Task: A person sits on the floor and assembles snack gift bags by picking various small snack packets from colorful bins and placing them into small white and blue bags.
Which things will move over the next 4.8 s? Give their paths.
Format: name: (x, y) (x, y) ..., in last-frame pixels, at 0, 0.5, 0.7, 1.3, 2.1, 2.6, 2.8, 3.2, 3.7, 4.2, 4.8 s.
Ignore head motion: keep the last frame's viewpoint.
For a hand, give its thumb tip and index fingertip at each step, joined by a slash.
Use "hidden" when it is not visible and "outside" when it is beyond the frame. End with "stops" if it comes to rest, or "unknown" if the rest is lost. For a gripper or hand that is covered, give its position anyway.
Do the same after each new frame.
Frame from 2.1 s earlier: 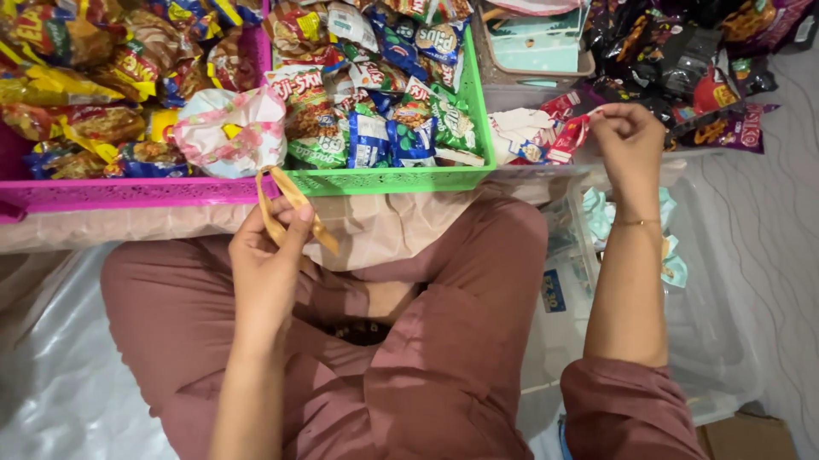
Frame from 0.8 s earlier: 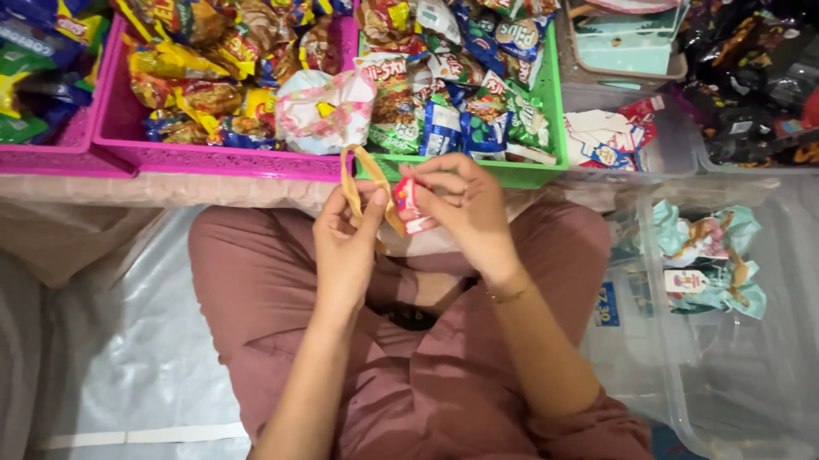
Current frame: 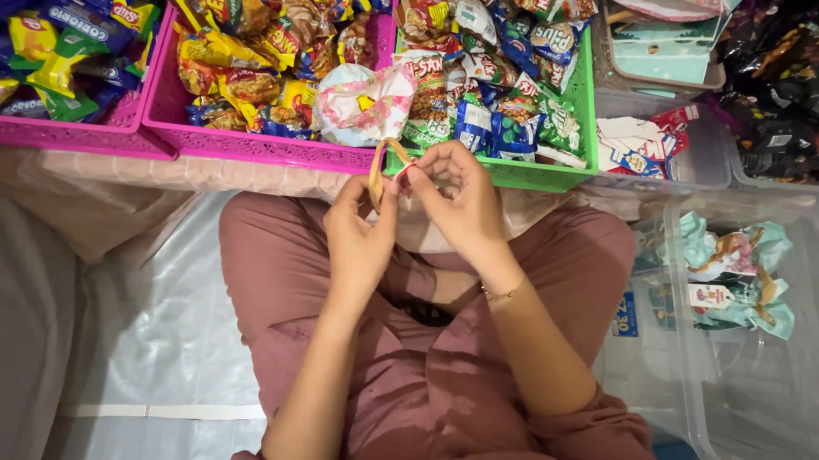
red and white gift tag: (402, 175) (395, 156) (404, 159) (395, 161) (385, 165) hidden hidden hidden hidden (392, 156) (386, 159)
left hand: (395, 186)/(392, 185) (359, 169)/(372, 188) (354, 163)/(367, 176) (379, 149)/(388, 138) (382, 156)/(378, 147) (389, 162)/(385, 158) (383, 151)/(384, 150) (385, 142)/(383, 140) (384, 144)/(380, 136) (383, 140)/(380, 135) (388, 141)/(387, 144)
right hand: (411, 173)/(419, 163) (422, 178)/(419, 178) (423, 153)/(421, 161) (398, 142)/(389, 126) (394, 168)/(388, 145) (391, 147)/(393, 139) (399, 154)/(385, 150) (396, 156)/(392, 150) (400, 157)/(405, 144) (408, 143)/(414, 137) (395, 164)/(403, 154)

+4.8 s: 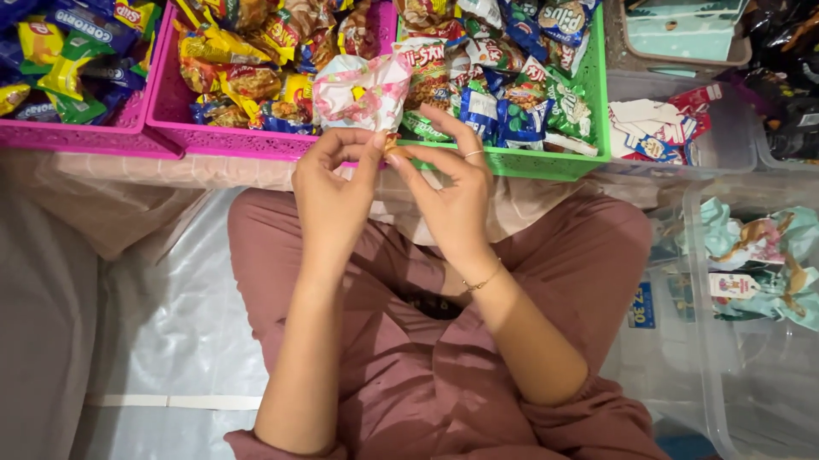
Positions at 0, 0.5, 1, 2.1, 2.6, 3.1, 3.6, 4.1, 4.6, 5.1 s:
pink and white gift bag with gold ribbon: (361, 92) (359, 91) (356, 82) (784, 290) (770, 284) (739, 282) (755, 287) stops
red and white gift tag: (382, 154) (378, 157) (393, 142) (704, 318) (723, 289) (695, 285) (726, 295) stops
mint blue gift bag with giraffe print: (678, 38) (678, 38) (678, 38) (678, 38) (678, 38) (678, 38) (678, 38) (678, 38) (702, 38) outside
left hand: (381, 136)/(381, 138) (359, 139)/(365, 134) (330, 117)/(297, 107) (593, 301)/(590, 212) (579, 268)/(574, 207) (556, 256)/(550, 206) (474, 215)/(467, 186) (442, 222)/(442, 194) (445, 219)/(445, 197) (593, 185)/(596, 131)
right hand: (388, 159)/(396, 149) (398, 148)/(396, 147) (418, 125)/(417, 122) (690, 335)/(746, 288) (724, 300)/(761, 300) (692, 295)/(732, 304) (790, 278)/(806, 302) (713, 41)/(764, 43) (765, 27)/(776, 30) outside

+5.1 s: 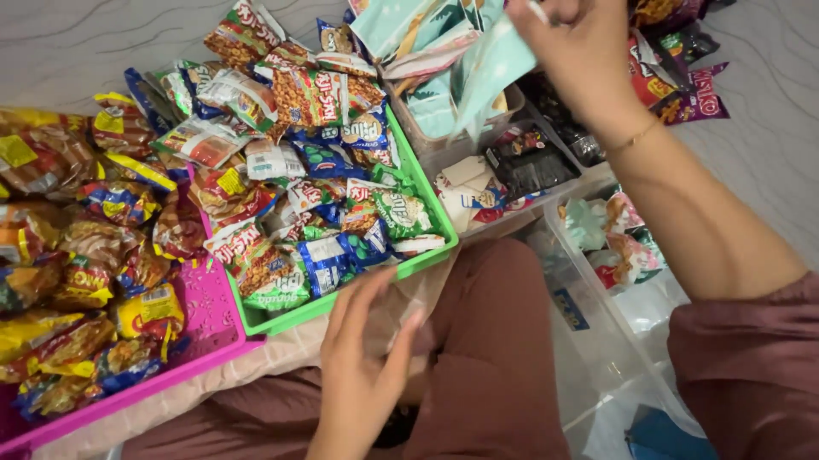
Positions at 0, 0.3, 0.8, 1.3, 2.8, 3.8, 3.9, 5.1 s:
mint blue gift bag with giraffe print: (493, 70) (423, 165) (389, 273) (381, 245) (367, 235) (308, 278) (406, 261) (248, 227)
black and purple snack packet: (527, 160) (527, 160) (527, 160) (527, 160) (420, 231) (385, 269) (382, 272) (224, 244)
left hand: (417, 318)/(392, 269) (404, 228)/(390, 176) (377, 262)/(328, 234) (319, 260)/(348, 198) (328, 229)/(360, 152) (390, 308)/(418, 230) (356, 305)/(381, 220) (184, 239)/(174, 165)
right hand: (520, 17)/(544, 2) (420, 129)/(434, 85) (415, 228)/(397, 150) (476, 191)/(451, 146) (430, 269)/(471, 217) (414, 325)/(390, 260) (406, 327)/(372, 263) (403, 238)/(363, 187)

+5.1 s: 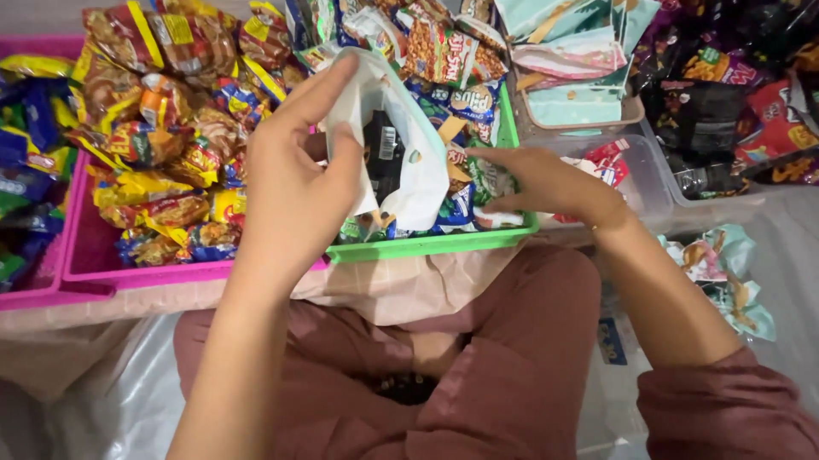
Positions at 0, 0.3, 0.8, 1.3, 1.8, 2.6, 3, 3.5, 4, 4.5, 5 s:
mint blue gift bag with giraffe print: (390, 147) (402, 150) (383, 144) (342, 175) (198, 234) (205, 210) (203, 195) (196, 200) (207, 207) (176, 237) (218, 248)
black and purple snack packet: (381, 151) (391, 150) hidden hidden hidden hidden (201, 231) (195, 221) (194, 235) (196, 283) hidden
green and white snack packet: (489, 176) (507, 132) (398, 185) (338, 181) (290, 189) (210, 202) (204, 188) (198, 194) (205, 200) (212, 217) (221, 235)
brown, red and yellow snack packet: (277, 136) (277, 136) (277, 136) (277, 136) hidden hidden hidden (292, 145) (226, 56) (153, 222) (230, 278)
left hand: (342, 137)/(359, 66) (362, 146)/(377, 75) (355, 193)/(371, 106) (295, 229)/(294, 126) (204, 322)/(182, 213) (161, 262)/(121, 164) (157, 242)/(118, 151) (149, 230)/(106, 154) (166, 227)/(135, 150) (173, 272)/(116, 194) (224, 312)/(171, 243)
right hand: (493, 213)/(469, 153) (514, 159)/(511, 99) (395, 216)/(388, 159) (386, 229)/(343, 165) (309, 265)/(273, 249) (307, 185)/(225, 178) (272, 100)/(211, 95) (303, 141)/(303, 132) (222, 83)/(268, 35) (191, 242)/(161, 176) (257, 287)/(222, 234)

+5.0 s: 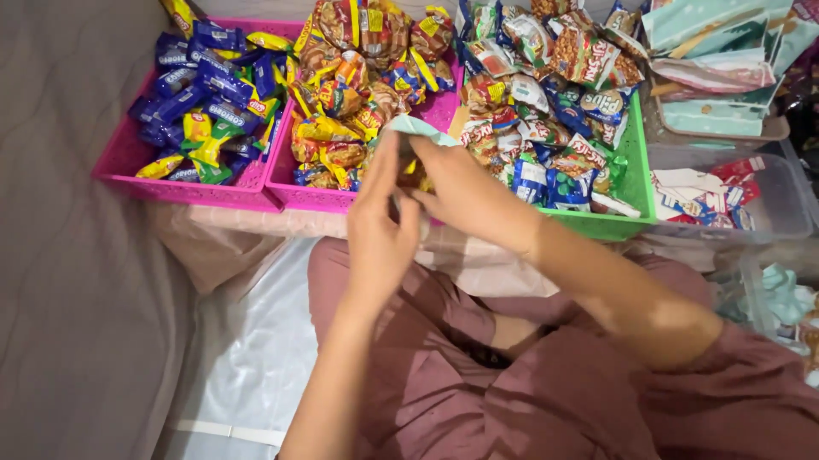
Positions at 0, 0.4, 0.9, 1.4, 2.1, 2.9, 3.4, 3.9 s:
mint blue gift bag with giraffe print: (409, 153) (434, 162) (402, 155) (171, 147) (116, 238) (331, 157) (480, 127) (474, 167)
brown, red and yellow snack packet: (412, 175) (353, 169) (268, 159) (169, 148) (115, 243) (342, 188) (486, 143) (472, 168)
small yellow snack bar: (197, 128) (197, 128) (197, 128) (198, 134) (200, 143) (333, 143) (462, 114) hidden
left hand: (402, 198)/(397, 130) (407, 203)/(404, 138) (380, 194)/(370, 120) (109, 143)/(100, 87) (64, 257)/(42, 204) (312, 186)/(304, 100) (456, 157)/(488, 90) (446, 173)/(480, 115)
right hand: (419, 195)/(407, 151) (412, 229)/(412, 191) (407, 184)/(397, 176) (302, 113)/(264, 106) (227, 161)/(205, 153) (365, 185)/(330, 133) (490, 131)/(491, 122) (465, 147)/(466, 143)

